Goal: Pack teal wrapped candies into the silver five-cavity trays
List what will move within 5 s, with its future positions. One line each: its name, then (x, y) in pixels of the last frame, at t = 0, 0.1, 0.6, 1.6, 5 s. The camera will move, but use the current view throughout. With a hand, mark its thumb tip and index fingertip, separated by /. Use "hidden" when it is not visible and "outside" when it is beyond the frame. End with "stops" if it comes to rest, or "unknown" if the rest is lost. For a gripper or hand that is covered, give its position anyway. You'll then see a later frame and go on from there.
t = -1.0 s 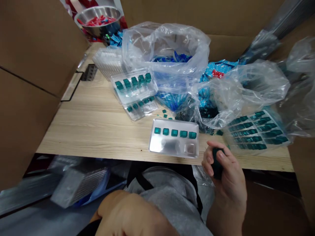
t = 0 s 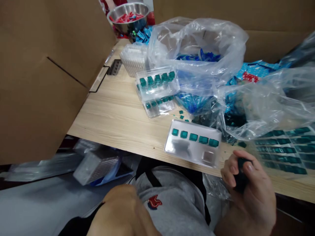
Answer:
soft teal candy strip: hidden hidden (156, 159) (175, 169) (273, 179)
bunch of dark teal candies: (241, 174) (248, 176) (200, 175) (198, 173) (284, 212)
right hand: (247, 160)/(239, 154) (249, 159)/(240, 154) (185, 173)/(180, 164) (172, 183)/(183, 181) (294, 195)/(272, 181)

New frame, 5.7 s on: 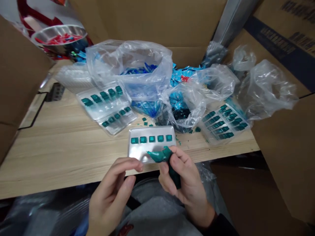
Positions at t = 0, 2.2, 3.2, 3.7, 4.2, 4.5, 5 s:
soft teal candy strip: (160, 155) hidden (85, 231) (113, 176) (117, 184) (118, 187) (120, 186)
bunch of dark teal candies: (174, 174) (183, 184) hidden hidden hidden hidden hidden
right hand: (172, 155)/(164, 158) (178, 164)/(179, 162) (174, 102)/(176, 101) (132, 175)/(118, 170) (118, 190)/(113, 191) (119, 191)/(116, 192) (123, 187)/(119, 189)

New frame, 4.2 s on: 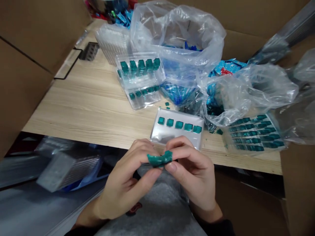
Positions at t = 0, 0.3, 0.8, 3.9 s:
soft teal candy strip: (160, 159) (160, 161) (163, 162) (262, 83)
left hand: (160, 169)/(166, 165) (159, 173)/(165, 169) (155, 172)/(160, 168) (139, 134)/(140, 131)
right hand: (161, 165)/(161, 164) (162, 166)/(163, 166) (166, 163)/(166, 164) (248, 83)/(275, 69)

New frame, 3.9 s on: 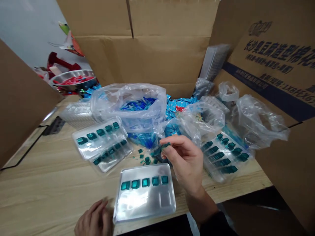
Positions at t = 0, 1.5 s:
soft teal candy strip: (161, 149) (297, 156)
left hand: (105, 207)/(106, 202) (98, 171)/(96, 164)
right hand: (158, 147)/(159, 143) (295, 148)/(302, 151)

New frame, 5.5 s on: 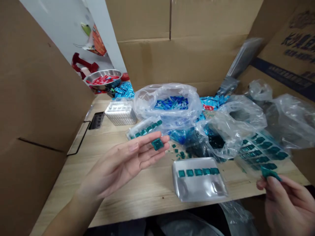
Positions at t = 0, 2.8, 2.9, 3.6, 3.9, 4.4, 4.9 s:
soft teal candy strip: (270, 174) hidden hidden (278, 209) (278, 217) (282, 221) (284, 217)
left hand: (144, 142)/(163, 133) (160, 195)/(158, 189) stops

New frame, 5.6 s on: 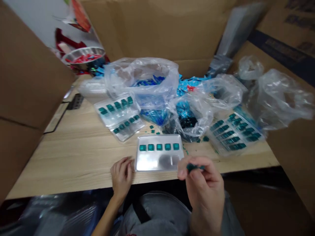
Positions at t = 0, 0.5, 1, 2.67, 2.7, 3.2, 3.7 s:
soft teal candy strip: (195, 168) (166, 185) (142, 200) (34, 197) (33, 199) (60, 230) (87, 224)
left hand: (129, 166)/(132, 161) (129, 161)/(131, 157) (117, 167)/(121, 160) (18, 211)/(45, 191) (17, 213)/(43, 194) (63, 216)/(45, 227) (77, 219)/(86, 216)

